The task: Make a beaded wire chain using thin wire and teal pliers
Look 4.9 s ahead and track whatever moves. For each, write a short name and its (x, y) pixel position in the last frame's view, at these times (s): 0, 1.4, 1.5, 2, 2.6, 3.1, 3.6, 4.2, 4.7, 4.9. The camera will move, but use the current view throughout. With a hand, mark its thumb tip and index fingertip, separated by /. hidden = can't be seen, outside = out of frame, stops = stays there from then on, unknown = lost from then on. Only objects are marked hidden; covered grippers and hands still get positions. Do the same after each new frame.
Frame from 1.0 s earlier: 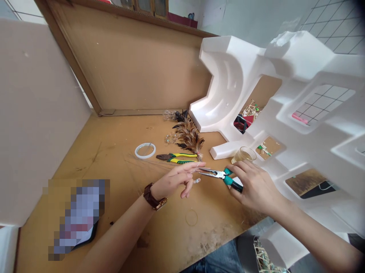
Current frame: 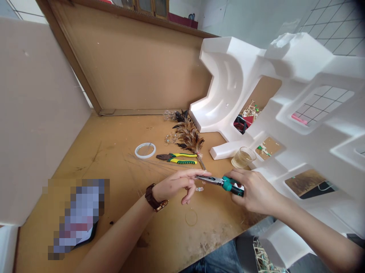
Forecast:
thin wire chain with clear beads: (199, 185) (200, 178) (200, 178) (201, 181) (203, 183) (203, 184) (205, 186) (205, 187) stops
left hand: (196, 182)/(210, 175) (198, 170)/(199, 172) (198, 171)/(200, 173) (199, 172)/(201, 174) (199, 170)/(200, 175) (200, 172)/(201, 176) (201, 173)/(201, 179) (201, 173)/(201, 178) (201, 176)/(200, 181) (201, 177)/(200, 182)
right hand: (237, 191)/(226, 183) (236, 189)/(234, 186) (236, 189)/(234, 186) (235, 189)/(234, 187) (234, 190)/(230, 176) (235, 190)/(231, 179) (238, 194)/(231, 183) (239, 196)/(231, 188) (240, 198)/(233, 195) (241, 199)/(237, 200)

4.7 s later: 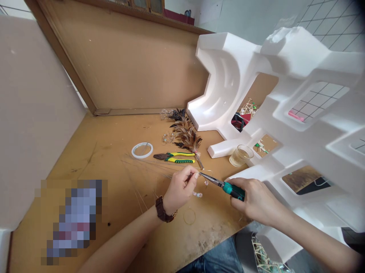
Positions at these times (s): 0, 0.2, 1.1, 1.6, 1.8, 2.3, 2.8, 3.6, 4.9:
teal needle-nose pliers: (224, 186) (224, 187) (224, 188) (222, 187) (223, 188) (227, 186) (224, 182) (224, 186) (239, 178)
thin wire chain with clear beads: (200, 187) (200, 187) (199, 173) (197, 174) (197, 174) (196, 176) (198, 187) (192, 199) (200, 180)
left hand: (198, 175)/(197, 180) (198, 176)/(197, 181) (194, 178)/(198, 178) (193, 176)/(197, 178) (194, 177)/(197, 179) (192, 169)/(194, 172) (195, 170)/(195, 174) (197, 180)/(195, 183) (200, 174)/(201, 175)
right hand: (237, 196)/(230, 193) (238, 197)/(235, 198) (232, 197)/(226, 183) (228, 194)/(226, 184) (229, 196)/(225, 185) (236, 196)/(230, 183) (234, 193)/(228, 185) (237, 194)/(228, 187) (247, 189)/(239, 179)

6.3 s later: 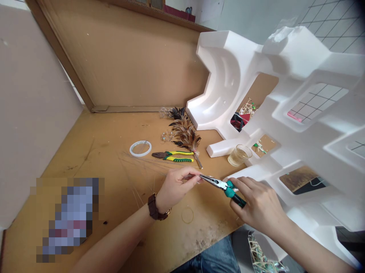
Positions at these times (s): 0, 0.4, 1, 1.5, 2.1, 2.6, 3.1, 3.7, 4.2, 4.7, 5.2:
teal needle-nose pliers: (227, 187) (226, 185) (227, 185) (228, 189) (227, 188) (194, 198) (186, 197) stops
thin wire chain with clear beads: (200, 178) (200, 178) (200, 177) (202, 178) (199, 182) (190, 169) (183, 192) (180, 183) stops
left hand: (198, 178)/(201, 176) (199, 177)/(201, 176) (199, 174)/(202, 174) (198, 178)/(205, 179) (195, 175)/(202, 175) (183, 157)/(182, 158) (175, 180)/(174, 183) (173, 181)/(176, 182) (174, 181)/(176, 177) (172, 177)/(172, 181) (169, 176)/(168, 179)
right hand: (236, 195)/(229, 182) (236, 194)/(228, 181) (238, 196)/(228, 184) (241, 201)/(231, 196) (240, 198)/(228, 188) (201, 208)/(196, 193) (189, 203)/(187, 186) (178, 180)/(177, 179) (182, 176)/(179, 178) (180, 175)/(183, 179) (184, 170)/(181, 177)

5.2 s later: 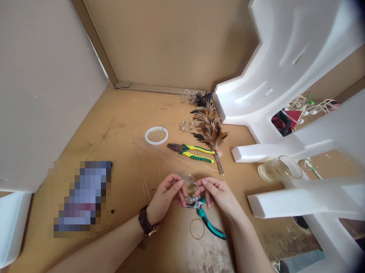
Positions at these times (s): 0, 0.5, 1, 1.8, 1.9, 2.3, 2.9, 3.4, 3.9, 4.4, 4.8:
thin wire chain with clear beads: (192, 193) (192, 194) (194, 194) (191, 189) (192, 187) (196, 185) (204, 189) (203, 187) (201, 192) (198, 200) (198, 199)
left hand: (183, 182)/(181, 184) (186, 185)/(185, 187) (188, 190)/(192, 198) (166, 181)/(163, 181) (165, 184)/(165, 183) (168, 184)/(169, 186) (212, 177)/(205, 171) (203, 175)/(207, 173) (200, 189)/(199, 193) (196, 195)/(194, 194) (196, 196)/(194, 196)
right hand: (203, 180)/(197, 185) (196, 189)/(196, 190) (199, 185)/(197, 196) (201, 185)/(194, 179) (202, 184)/(195, 178) (206, 182)/(198, 178) (210, 178)/(205, 178) (212, 180)/(207, 179) (205, 191)/(202, 191) (202, 199)/(200, 197) (202, 196)/(201, 194)

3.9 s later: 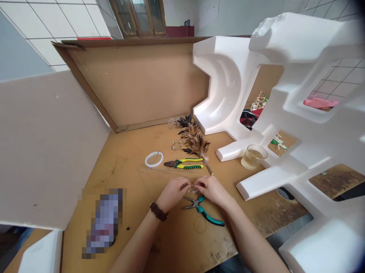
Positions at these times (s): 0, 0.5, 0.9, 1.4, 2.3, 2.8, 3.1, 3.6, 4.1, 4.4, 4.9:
teal needle-nose pliers: (198, 205) (198, 205) (198, 205) (198, 205) (198, 205) (199, 204) (201, 200) (215, 190) (211, 191) stops
thin wire chain with clear beads: (193, 189) (190, 194) (189, 193) (189, 192) (189, 193) (190, 191) (188, 192) (187, 192) stops
left hand: (191, 186)/(191, 190) (187, 190)/(187, 191) (186, 190)/(187, 193) (186, 190)/(187, 189) (187, 191)/(187, 192) (187, 191)/(187, 193) (185, 191)/(185, 193) (184, 193)/(184, 196) stops

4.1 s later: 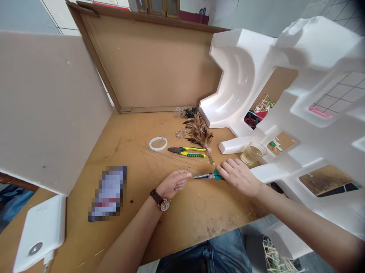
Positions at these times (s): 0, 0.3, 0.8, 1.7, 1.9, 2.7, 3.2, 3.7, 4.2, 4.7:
teal needle-nose pliers: (215, 176) (215, 177) (214, 177) (220, 176) (221, 176) (211, 180) stops
right hand: (223, 172)/(218, 169) (222, 173)/(217, 169) (222, 174)/(216, 170) (233, 179)/(228, 176) (232, 179)/(229, 177) (219, 177)/(213, 172) stops

